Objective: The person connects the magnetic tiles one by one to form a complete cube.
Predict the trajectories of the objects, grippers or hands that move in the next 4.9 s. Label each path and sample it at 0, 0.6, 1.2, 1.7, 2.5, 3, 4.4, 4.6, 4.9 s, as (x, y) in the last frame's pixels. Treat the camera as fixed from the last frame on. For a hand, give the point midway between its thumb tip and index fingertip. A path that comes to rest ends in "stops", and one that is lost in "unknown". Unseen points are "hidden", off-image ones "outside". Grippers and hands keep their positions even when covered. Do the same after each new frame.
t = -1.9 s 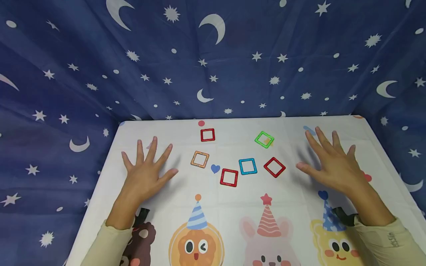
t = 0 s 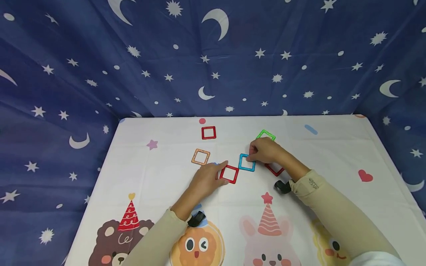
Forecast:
red square magnetic tile: (229, 174) (230, 173) (231, 174) (231, 174) (237, 179) (238, 179) (237, 172) stops
blue square magnetic tile: (247, 163) (243, 159) (237, 162) (234, 162) (231, 167) (233, 169) (230, 167) stops
red square magnetic tile: (276, 166) (276, 166) (276, 166) (276, 166) (276, 166) hidden (272, 169) (268, 168) (260, 162)
right hand: (249, 159) (248, 158) (240, 162) (237, 164) (234, 162) (236, 165) (275, 165) (271, 165) (262, 160)

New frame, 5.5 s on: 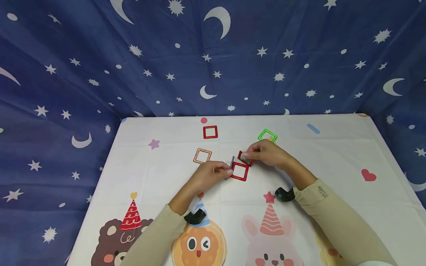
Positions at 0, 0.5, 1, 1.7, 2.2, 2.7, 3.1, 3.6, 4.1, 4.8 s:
blue square magnetic tile: (232, 166) (232, 166) (232, 166) (229, 176) stops
red square magnetic tile: (245, 158) (240, 159) (240, 159) (235, 165) stops
green square magnetic tile: (268, 137) (268, 137) (268, 137) (268, 137) (267, 138) (267, 138) (265, 142) (258, 156) (249, 170) (244, 169)
right hand: (246, 159) (238, 158) (243, 160) (236, 163) (264, 134) (271, 137) (271, 143) (260, 158) (250, 174) (245, 176)

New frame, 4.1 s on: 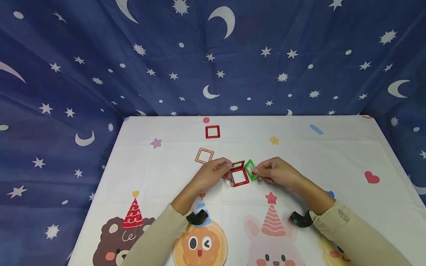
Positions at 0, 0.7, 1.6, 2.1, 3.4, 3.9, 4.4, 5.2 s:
blue square magnetic tile: (232, 176) (232, 176) (241, 182) (242, 182) (242, 182) (242, 182) (246, 182) (247, 181)
green square magnetic tile: (251, 170) (247, 169) (245, 164) stops
red square magnetic tile: (212, 132) (212, 132) (212, 132) (212, 132) (220, 133) (248, 138) (260, 168) (256, 174)
right hand: (252, 174) (247, 177) (249, 167) (245, 157) (225, 132) (252, 139) (262, 174) (254, 174)

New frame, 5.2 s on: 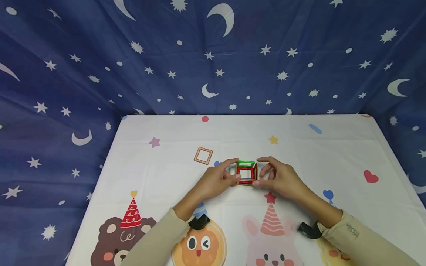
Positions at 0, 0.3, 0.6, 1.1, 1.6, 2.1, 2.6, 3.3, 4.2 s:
orange square magnetic tile: (203, 155) (203, 155) (203, 155) (203, 155) (203, 155) (202, 156) (205, 152) (248, 160) (246, 169)
right hand: (253, 174) (252, 174) (252, 175) (251, 172) (254, 164) (209, 147) (209, 147) (253, 156) (251, 160)

